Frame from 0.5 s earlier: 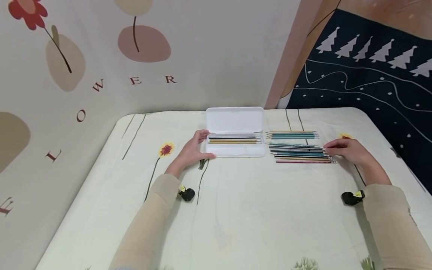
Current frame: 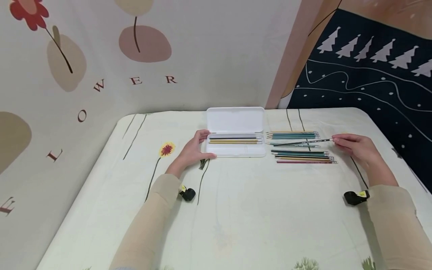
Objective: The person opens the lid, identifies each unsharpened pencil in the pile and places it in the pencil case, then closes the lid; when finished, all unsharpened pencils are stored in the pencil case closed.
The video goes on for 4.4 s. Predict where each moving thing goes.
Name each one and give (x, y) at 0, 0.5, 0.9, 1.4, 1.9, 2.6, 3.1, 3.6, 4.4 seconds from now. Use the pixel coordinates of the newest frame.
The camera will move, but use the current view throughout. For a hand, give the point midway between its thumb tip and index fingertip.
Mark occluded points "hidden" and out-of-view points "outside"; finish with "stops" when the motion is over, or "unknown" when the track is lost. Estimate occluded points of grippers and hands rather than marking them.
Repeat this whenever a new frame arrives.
black pencil with white markings: (293, 144) (286, 138) (280, 133) (261, 137) (249, 139) (235, 142) stops

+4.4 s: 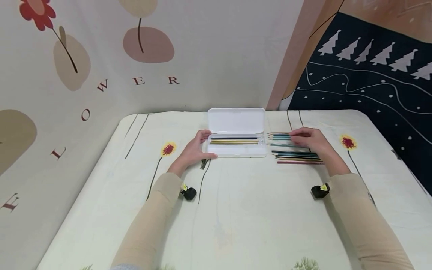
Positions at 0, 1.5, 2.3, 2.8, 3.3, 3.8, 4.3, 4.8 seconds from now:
black and silver striped pencil: (299, 152) (299, 152) (299, 152) (300, 152) (330, 180) (330, 181) (335, 176) (315, 166)
right hand: (285, 135) (322, 144) (319, 154) (318, 153) (317, 150) (310, 152) (318, 145) (318, 135)

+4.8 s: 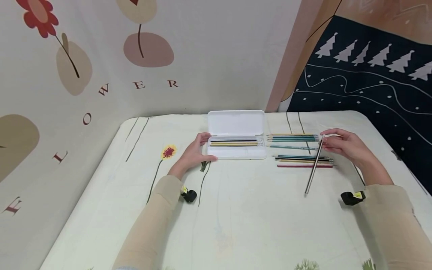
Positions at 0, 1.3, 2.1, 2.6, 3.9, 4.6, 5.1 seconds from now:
black and silver striped pencil: (314, 167) (262, 133) (249, 137) (236, 141) stops
right hand: (316, 136) (283, 124) (268, 126) (258, 133) (294, 134) (322, 144) (325, 157)

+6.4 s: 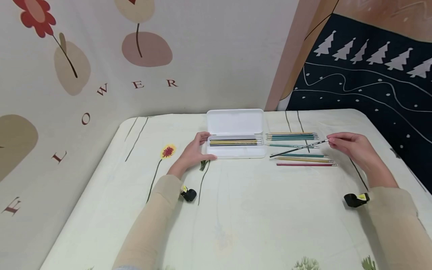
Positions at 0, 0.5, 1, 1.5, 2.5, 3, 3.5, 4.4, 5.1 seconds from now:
dark green pencil: (299, 149) (284, 138) (258, 139) (240, 140) (235, 145) stops
red pencil: (306, 165) (306, 165) (306, 165) (306, 165) (306, 165) (306, 165) (306, 165) hidden (261, 139)
right hand: (324, 137) (307, 127) (278, 129) (261, 131) (276, 133) (310, 139) (330, 158) unknown

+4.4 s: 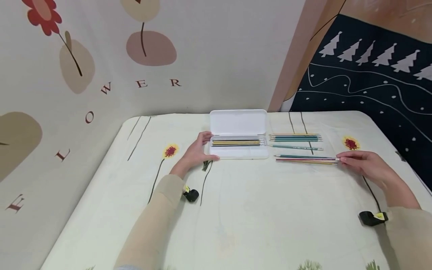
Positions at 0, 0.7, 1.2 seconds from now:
red pencil: hidden (264, 140) (239, 143)

